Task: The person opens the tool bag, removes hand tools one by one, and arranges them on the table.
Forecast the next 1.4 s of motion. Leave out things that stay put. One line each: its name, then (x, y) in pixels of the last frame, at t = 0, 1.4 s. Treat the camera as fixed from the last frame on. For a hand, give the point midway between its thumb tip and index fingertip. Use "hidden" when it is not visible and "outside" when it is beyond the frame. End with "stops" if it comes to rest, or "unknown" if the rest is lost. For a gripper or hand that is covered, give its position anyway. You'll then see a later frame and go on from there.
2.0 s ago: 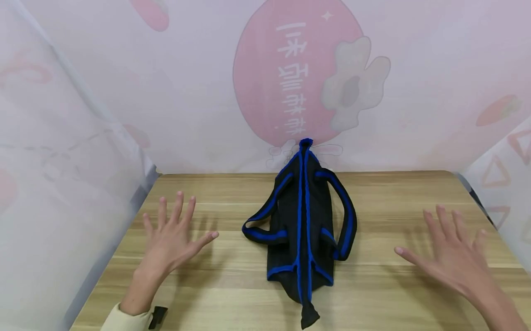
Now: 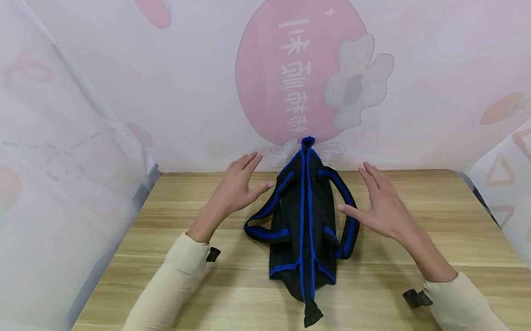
left hand: (258, 169) (283, 152)
right hand: (340, 186) (318, 167)

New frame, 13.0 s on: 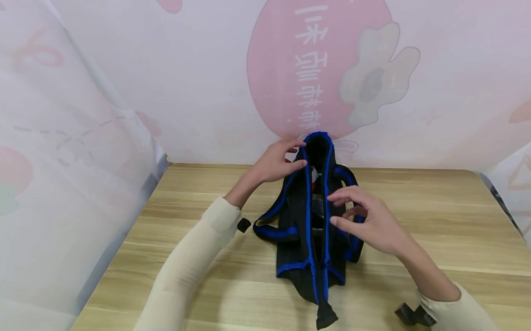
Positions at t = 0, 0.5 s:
left hand: (296, 154) (303, 176)
right hand: (320, 209) (314, 190)

